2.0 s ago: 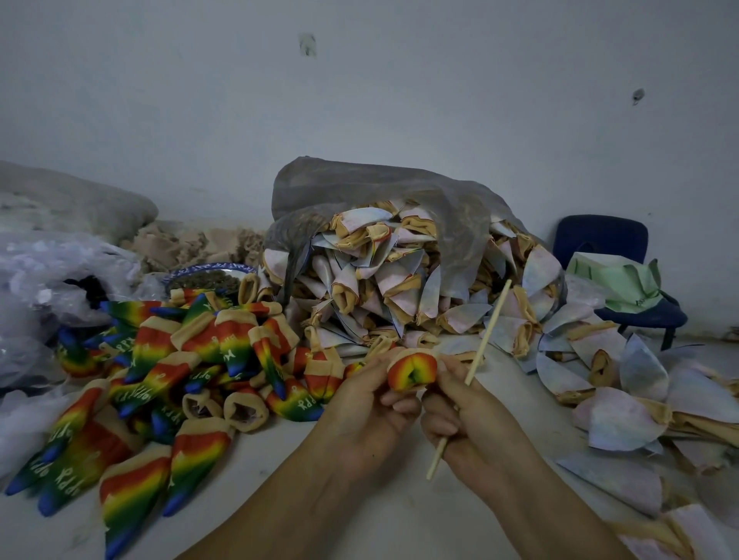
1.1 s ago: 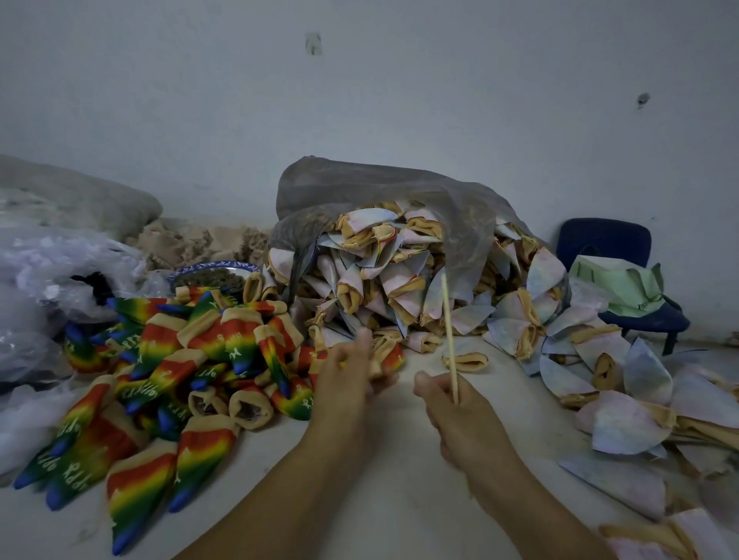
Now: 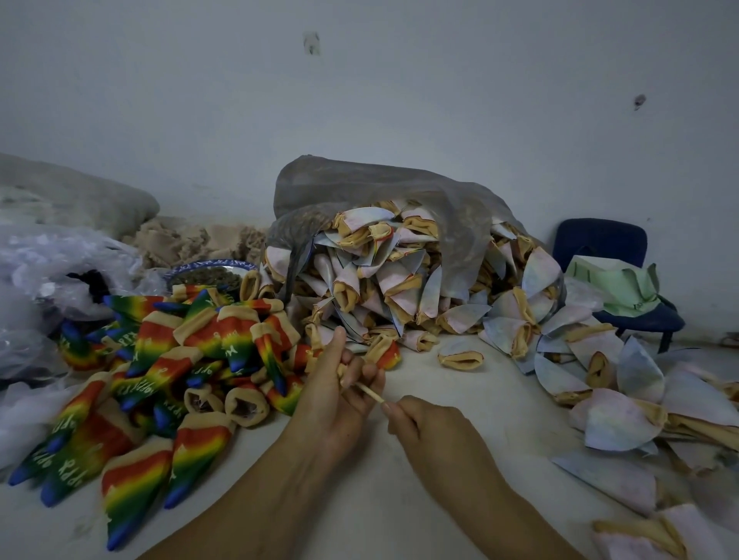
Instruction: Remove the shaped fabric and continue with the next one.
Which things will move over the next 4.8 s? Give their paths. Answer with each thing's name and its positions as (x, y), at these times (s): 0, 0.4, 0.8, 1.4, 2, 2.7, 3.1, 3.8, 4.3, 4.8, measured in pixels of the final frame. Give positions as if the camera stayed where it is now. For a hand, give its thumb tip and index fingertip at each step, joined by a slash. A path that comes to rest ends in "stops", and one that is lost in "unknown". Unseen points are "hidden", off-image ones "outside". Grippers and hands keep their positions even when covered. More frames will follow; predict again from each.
rainbow fabric cone with lettering: (344, 373) (356, 369) (336, 366) (344, 366) (350, 360) (344, 359) (342, 365) (351, 370) (328, 365) (326, 366)
left hand: (345, 329)/(347, 360) (363, 337)/(368, 362) (326, 321)/(346, 341) (337, 336)/(350, 359) (355, 339)/(377, 364) (362, 345)/(383, 365) (364, 340)/(375, 361) (369, 348)/(367, 383) (331, 333)/(348, 353) (333, 331)/(339, 371)
right hand: (383, 399)/(389, 422) (382, 399)/(380, 438) (389, 400)/(410, 435) (385, 405)/(411, 440) (383, 403)/(409, 442) (390, 394)/(414, 429) (390, 398)/(417, 436) (374, 396)/(375, 437) (394, 402)/(406, 424) (381, 413)/(399, 439)

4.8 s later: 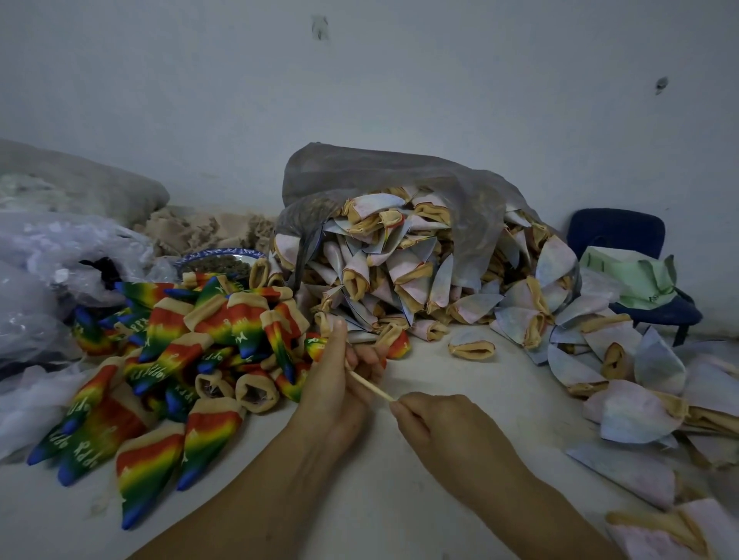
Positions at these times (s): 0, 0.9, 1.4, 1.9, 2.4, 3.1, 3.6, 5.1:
wooden stick: (386, 396) (392, 380) (387, 376) (392, 371) (390, 378) (396, 371) (408, 366) (397, 379)
rainbow fabric cone with lettering: (336, 353) (347, 346) (349, 340) (347, 329) (341, 334) (359, 341) stops
left hand: (342, 318)/(349, 358) (331, 312)/(379, 366) (336, 310)/(365, 371) (359, 315)/(380, 375) (328, 318)/(381, 359) (338, 304)/(353, 306) (342, 312)/(367, 334) (373, 324)/(411, 374)
right hand: (391, 401)/(410, 427) (403, 393)/(429, 421) (394, 385)/(420, 428) (397, 378)/(412, 425) (404, 390)/(446, 421) (404, 387)/(436, 424) (420, 381)/(449, 412) (399, 383)/(414, 420)

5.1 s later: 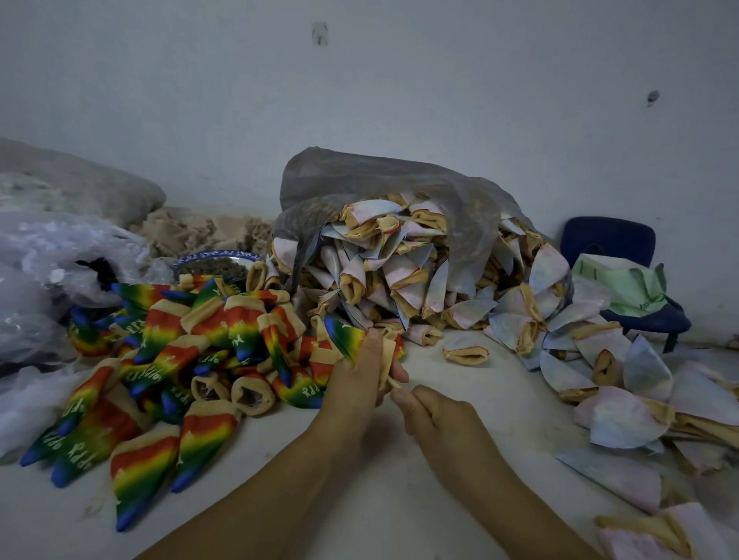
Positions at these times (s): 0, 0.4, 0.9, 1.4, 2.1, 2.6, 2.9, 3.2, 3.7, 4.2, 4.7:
wooden stick: (393, 383) (399, 381) (395, 388) (400, 388) (419, 374) (438, 371) (452, 363) (443, 367) (458, 350) (441, 361) (441, 375)
rainbow fabric cone with lettering: (360, 344) (352, 353) (354, 357) (362, 353) (379, 352) (395, 341) (410, 340) (398, 342) (403, 335) (388, 347) (389, 367)
left hand: (369, 328)/(406, 379) (372, 333)/(400, 374) (380, 341)/(411, 388) (380, 340)/(411, 379) (405, 335)/(414, 350) (391, 342)/(401, 365) (403, 343)/(410, 361) (393, 347)/(409, 346) (398, 340)/(411, 334) (387, 330)/(405, 342) (408, 344)/(393, 349)
right hand: (394, 388)/(408, 424) (425, 383)/(445, 415) (403, 402)/(425, 413) (397, 397)/(415, 421) (430, 382)/(436, 405) (440, 378)/(454, 402) (459, 368)/(462, 389) (450, 373)/(456, 392) (471, 360)/(472, 377) (456, 371)/(458, 386) (461, 374)/(446, 374)

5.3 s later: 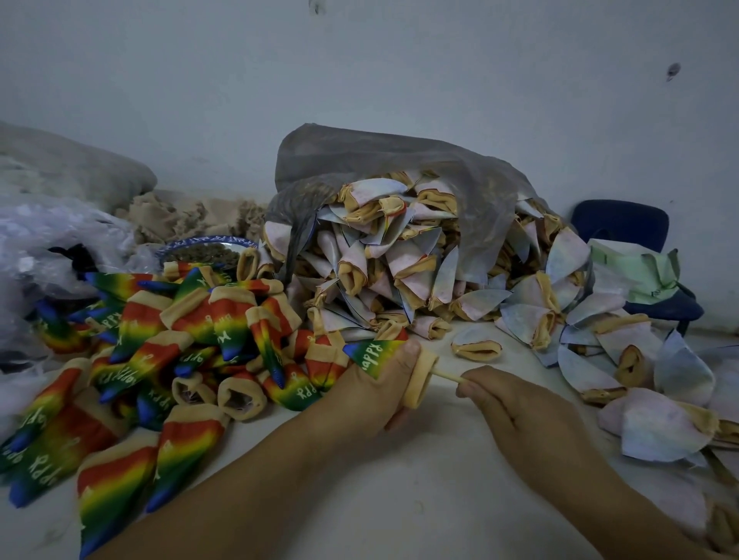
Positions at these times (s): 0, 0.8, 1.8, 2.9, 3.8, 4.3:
wooden stick: (447, 375) (445, 365) (418, 394) (409, 401) (446, 372) (444, 366)
rainbow fabric cone with lettering: (389, 364) (388, 345) (370, 365) (368, 367) (395, 346) (349, 327)
left hand: (411, 336)/(400, 401) (355, 295)/(388, 316) (364, 311)/(392, 356) (367, 315)/(385, 367) (409, 337)/(407, 399) (333, 304)/(381, 352)
right hand: (472, 389)/(451, 392) (462, 377)/(453, 367) (429, 397)/(414, 400) (415, 404)/(404, 420) (458, 379)/(457, 395) (463, 383)/(492, 414)

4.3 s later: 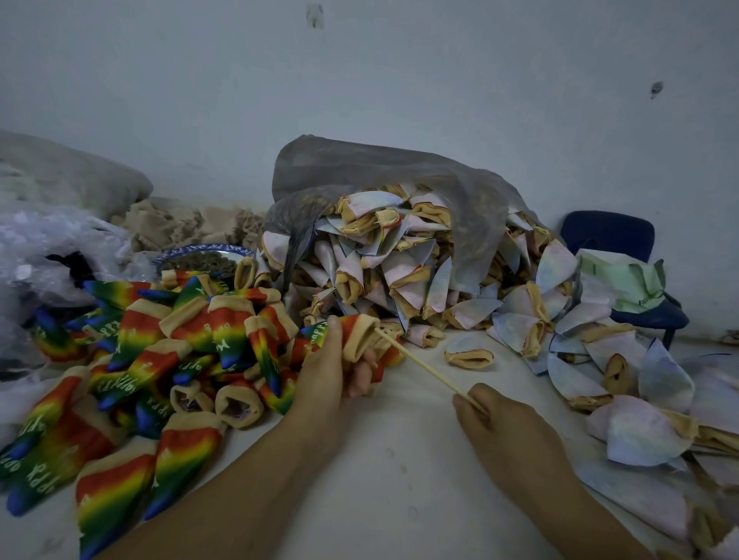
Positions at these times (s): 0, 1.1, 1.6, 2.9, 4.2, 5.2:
wooden stick: (438, 374) (450, 348) (462, 345) (450, 343) (491, 346) (451, 346)
rainbow fabric cone with lettering: (345, 336) (299, 333) stops
folded rainbow fabric piece with tan cuff: (469, 352) hidden (429, 376) (429, 367) stops
left hand: (331, 314)/(376, 361) (428, 397)/(442, 387) (418, 363)/(430, 347) (414, 352)/(436, 358) (412, 346)/(427, 358) (421, 365)/(426, 338)
right hand: (456, 391)/(484, 421) (462, 357)/(455, 355) (441, 367)/(436, 377) (448, 360)/(448, 372) (446, 365)/(429, 362) (444, 366)/(447, 383)

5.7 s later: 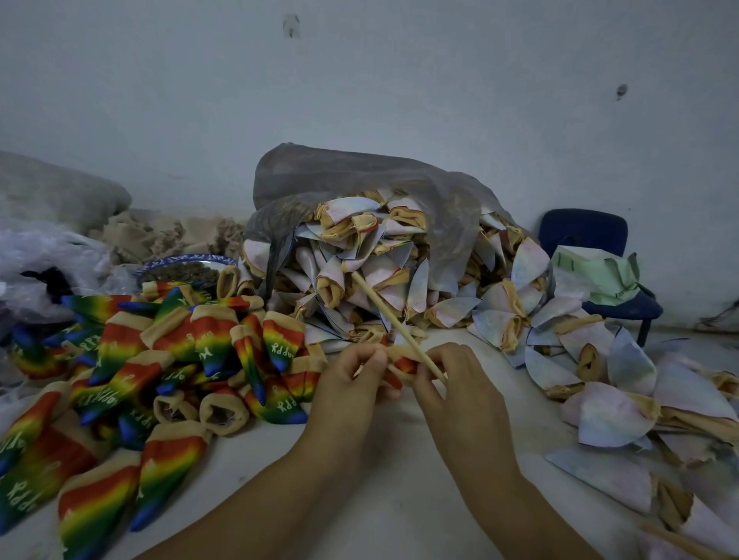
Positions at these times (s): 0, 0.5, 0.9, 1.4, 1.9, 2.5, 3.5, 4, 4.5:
wooden stick: (416, 346) (486, 354) (470, 353) (478, 341) (477, 339) (461, 345) (442, 345) stops
folded rainbow fabric piece with tan cuff: (401, 364) (415, 366) (410, 364) (424, 372) (428, 385) (431, 400) (408, 376) stops
folded rainbow fabric piece with tan cuff: (303, 376) (303, 376) (303, 376) (303, 376) (303, 376) (303, 376) (314, 389) (308, 391) (309, 397)
left hand: (378, 350)/(395, 355) (389, 361)/(404, 368) (396, 351)/(404, 346) (445, 388)/(439, 342) (437, 363)/(442, 379) (422, 367)/(432, 381) (280, 330)/(304, 316) (306, 349)/(291, 315) (272, 328)/(287, 303)
right hand: (410, 366)/(418, 368) (435, 365)/(425, 361) (433, 346)/(422, 363) (448, 340)/(431, 353) (446, 339)/(427, 358) (442, 345)/(439, 396) (442, 360)/(435, 381) (441, 365)/(429, 368) (439, 366)/(435, 361)

